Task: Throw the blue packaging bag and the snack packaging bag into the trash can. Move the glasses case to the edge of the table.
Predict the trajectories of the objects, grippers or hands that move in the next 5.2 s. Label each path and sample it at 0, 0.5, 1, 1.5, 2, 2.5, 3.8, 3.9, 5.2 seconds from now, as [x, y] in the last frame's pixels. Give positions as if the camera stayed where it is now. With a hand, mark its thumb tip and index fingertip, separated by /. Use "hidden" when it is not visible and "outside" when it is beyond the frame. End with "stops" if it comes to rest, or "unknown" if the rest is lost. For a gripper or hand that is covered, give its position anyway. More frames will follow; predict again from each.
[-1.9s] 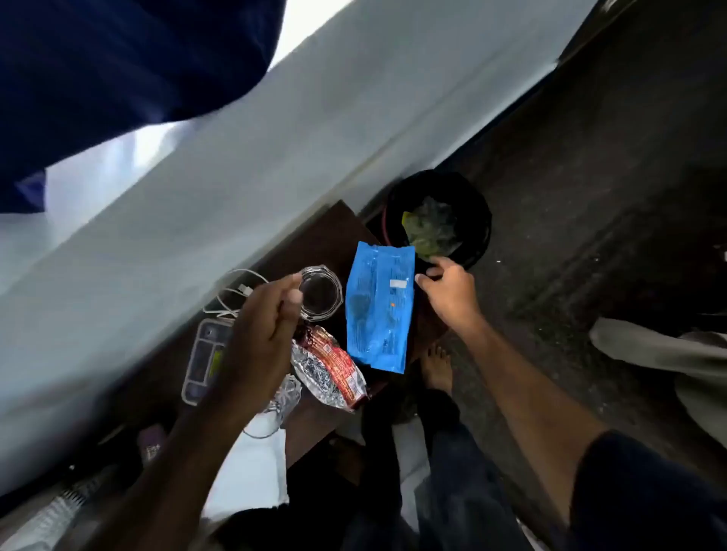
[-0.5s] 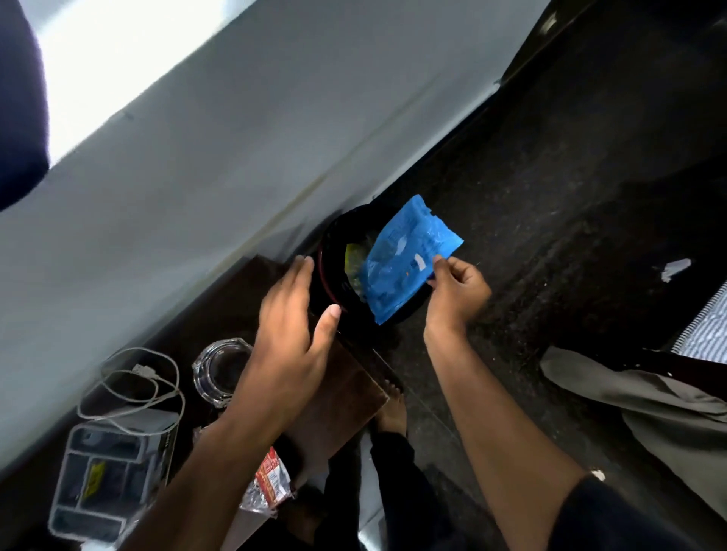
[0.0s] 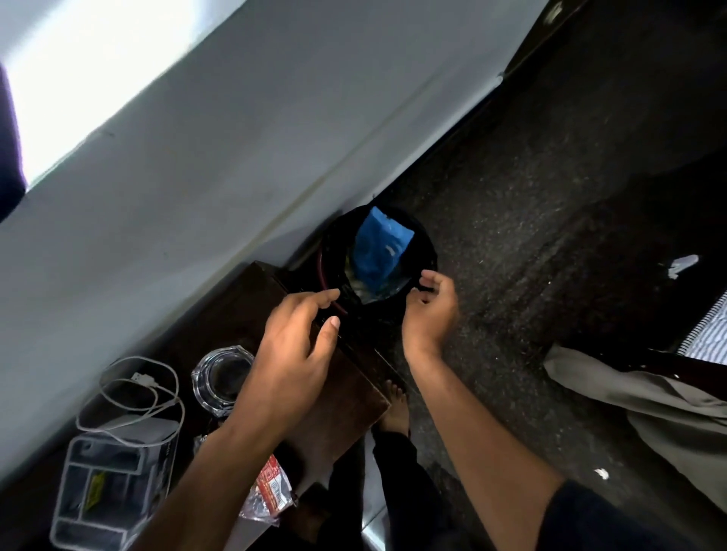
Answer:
red and silver snack wrapper: [268, 491] [268, 491] [268, 491] [250, 464] [277, 431] [382, 277] [367, 271] stops
left hand: [334, 318]/[338, 290] [234, 402]/[236, 366] [136, 515]/[146, 473] [115, 537]/[127, 485] [145, 489]/[140, 436] [268, 381]/[258, 330] [251, 397]/[237, 351] [223, 419]/[215, 378] outside
right hand: [416, 292]/[426, 273] [292, 371]/[283, 365] [246, 461]/[243, 457] [241, 440]/[248, 423] [261, 408]/[266, 414] [400, 284]/[397, 280] [321, 319]/[314, 315] [294, 338]/[287, 336] outside

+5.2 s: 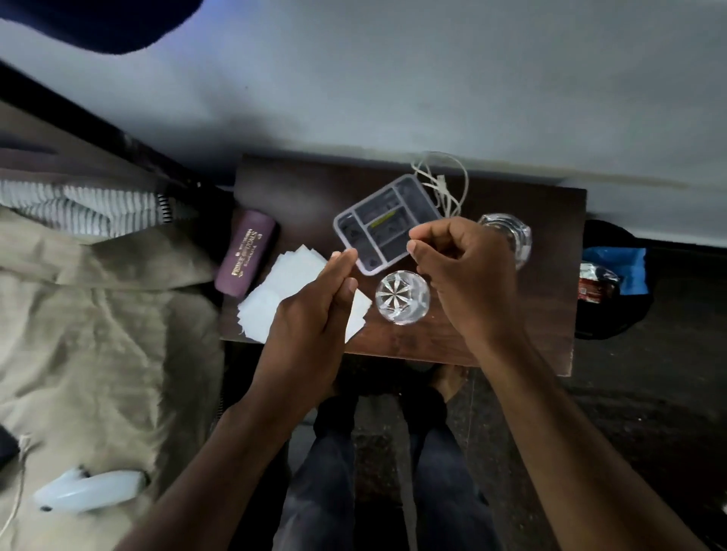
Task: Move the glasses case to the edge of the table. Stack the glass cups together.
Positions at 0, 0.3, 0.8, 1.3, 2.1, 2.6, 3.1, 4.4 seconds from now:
purple glasses case: [244, 252] [244, 252] [244, 252] [246, 250] [285, 186] [295, 175] stops
left hand: [349, 281]/[353, 251] [251, 295]/[255, 263] [165, 313]/[171, 287] [222, 297]/[218, 294] [246, 215]/[244, 189] [260, 197]/[270, 161] [261, 193]/[267, 160] [396, 244]/[394, 183]
right hand: [415, 240]/[413, 234] [305, 246]/[306, 237] [221, 245]/[215, 241] [250, 236]/[262, 205] [323, 178]/[331, 183] [355, 182]/[341, 180] [352, 183]/[338, 178] [533, 260]/[514, 234]

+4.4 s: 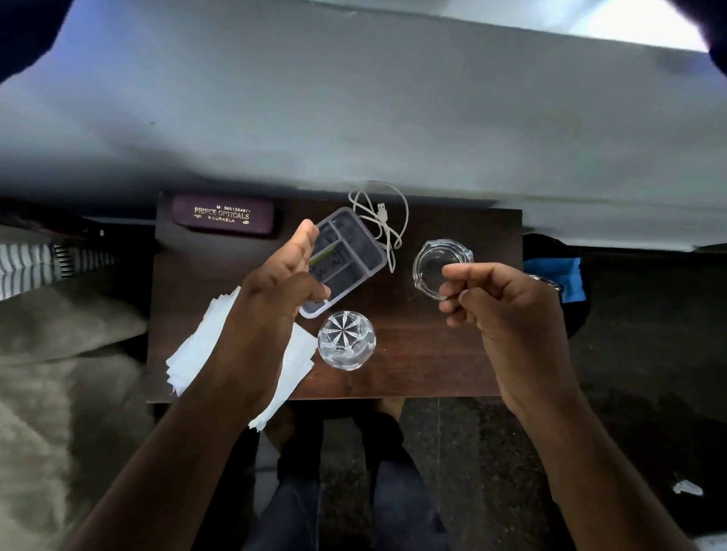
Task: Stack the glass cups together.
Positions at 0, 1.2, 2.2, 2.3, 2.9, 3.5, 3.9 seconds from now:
short wide glass cup: [442, 268] [441, 265] [486, 226] stops
left hand: [321, 295]/[317, 224] [460, 332]/[457, 255] [477, 270]/[472, 223] [472, 266]/[468, 221] [392, 249]/[398, 215] [299, 306]/[309, 256] [299, 313]/[307, 263]
right hand: [468, 297]/[445, 274] [415, 295]/[459, 231] [457, 248]/[505, 198] [455, 249]/[501, 200] [404, 301]/[421, 248] [321, 366]/[355, 299] [322, 362]/[351, 300]

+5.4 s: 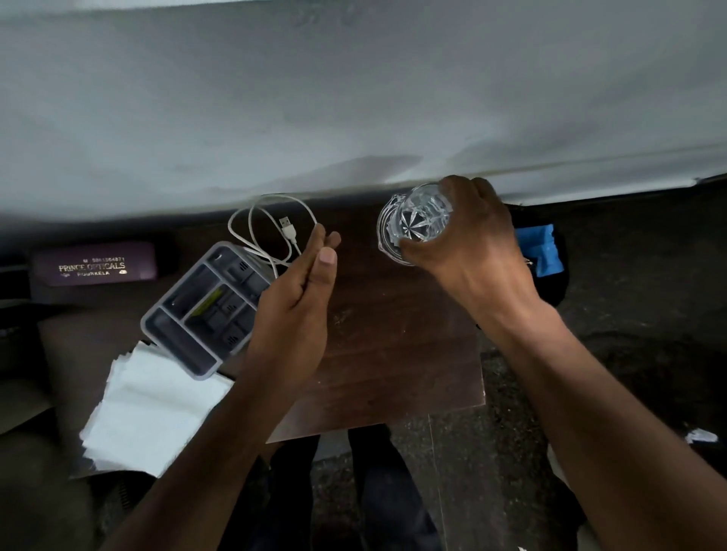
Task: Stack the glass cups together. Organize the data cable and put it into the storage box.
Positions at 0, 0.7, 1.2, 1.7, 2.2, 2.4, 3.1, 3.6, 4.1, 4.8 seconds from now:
white USB cable: [273, 231] [273, 231] [273, 231] [273, 231] [273, 231] [275, 237] [276, 270] [272, 300] [319, 307] [342, 304]
grey compartment storage box: [207, 309] [207, 309] [207, 309] [207, 309] [207, 309] [207, 309] [208, 310] [217, 304] [230, 274] [254, 238]
left hand: [328, 248]/[320, 218] [229, 295]/[253, 259] [99, 375]/[120, 337] [84, 389]/[109, 347] [145, 374]/[139, 334] [134, 379]/[139, 330] [191, 376]/[131, 319] [211, 382]/[136, 315] [215, 346]/[143, 273] [209, 301]/[183, 219]
right hand: [402, 237]/[439, 186] [379, 226]/[415, 166] [233, 324]/[242, 294] [241, 306]/[254, 265] [267, 260]/[280, 234] [268, 260]/[276, 259] [273, 278]/[281, 270] [268, 305]/[290, 295] [336, 316]/[361, 304] [371, 318]/[382, 307]

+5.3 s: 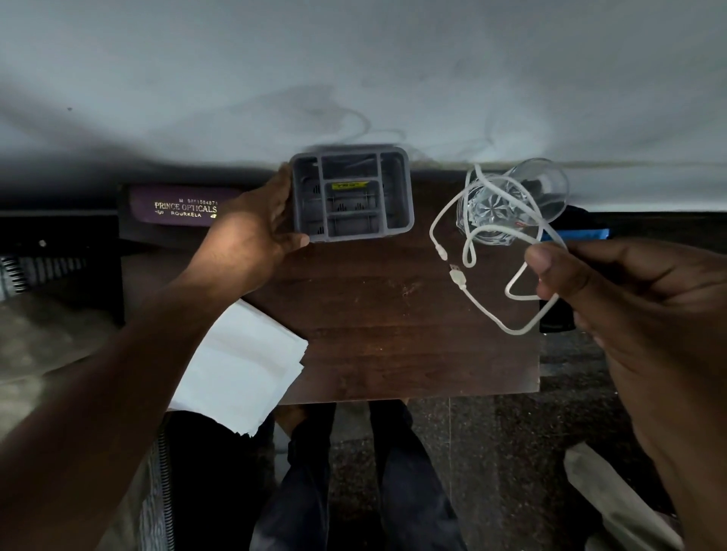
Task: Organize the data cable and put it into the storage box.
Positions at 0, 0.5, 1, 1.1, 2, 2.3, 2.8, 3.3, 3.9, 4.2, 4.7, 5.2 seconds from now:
white USB cable: [495, 243] [394, 298] [304, 346] [295, 339] [254, 313] [280, 314] [280, 308] [258, 265] [299, 288] [301, 290] [298, 283] [314, 290]
left hand: [304, 248]/[291, 169] [338, 304]/[327, 240] [327, 313]/[319, 259] [303, 300]/[316, 276] [297, 301]/[294, 254] [296, 300]/[328, 261] [315, 280]/[325, 250] [343, 275]/[331, 223] [305, 247]/[335, 238] [315, 251]/[323, 216] [328, 242]/[346, 222] [336, 250]/[364, 221]
right hand: [561, 241]/[540, 254] [443, 300]/[438, 302] [332, 312]/[314, 315] [324, 293]/[309, 288] [323, 260]/[312, 246] [304, 415]/[340, 231] [330, 271]/[326, 246] [366, 259]/[370, 238] [362, 276]/[340, 282] [349, 263]/[321, 281] [334, 268]/[336, 316] [331, 304]/[319, 298]

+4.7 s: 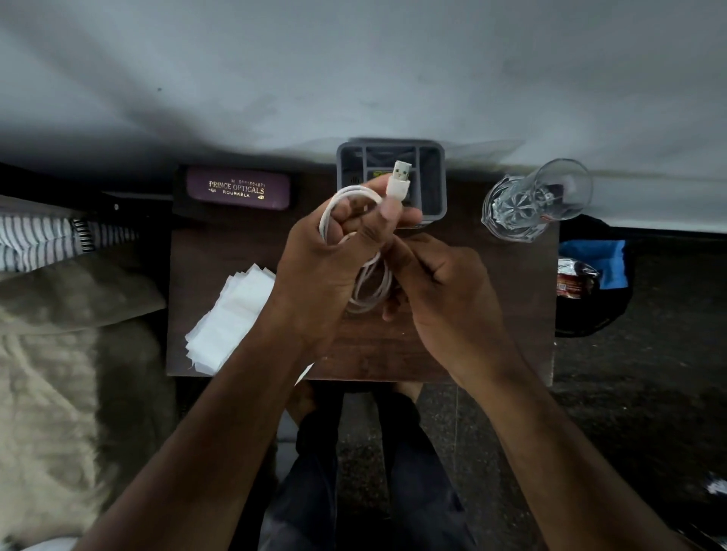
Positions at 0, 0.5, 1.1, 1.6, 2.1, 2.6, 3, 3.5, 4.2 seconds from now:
white USB cable: [362, 237] [377, 245] [354, 243] [371, 168] [358, 156] [375, 152] [355, 148] [370, 164] [367, 173]
left hand: [389, 205]/[398, 195] [391, 216]/[414, 196] [353, 219]/[377, 215] [321, 178]/[328, 160] [336, 177]/[357, 172] [333, 172]/[357, 153] [346, 168]/[368, 165] [358, 152]/[367, 151] [365, 182]/[356, 171]
right hand: [387, 234]/[381, 279] [385, 262]/[370, 261] [365, 240]/[357, 241] [374, 167]/[369, 174] [374, 171]/[368, 188] [386, 161]/[380, 180] [367, 168]/[363, 188] [369, 198]/[376, 202] [363, 206]/[363, 201]

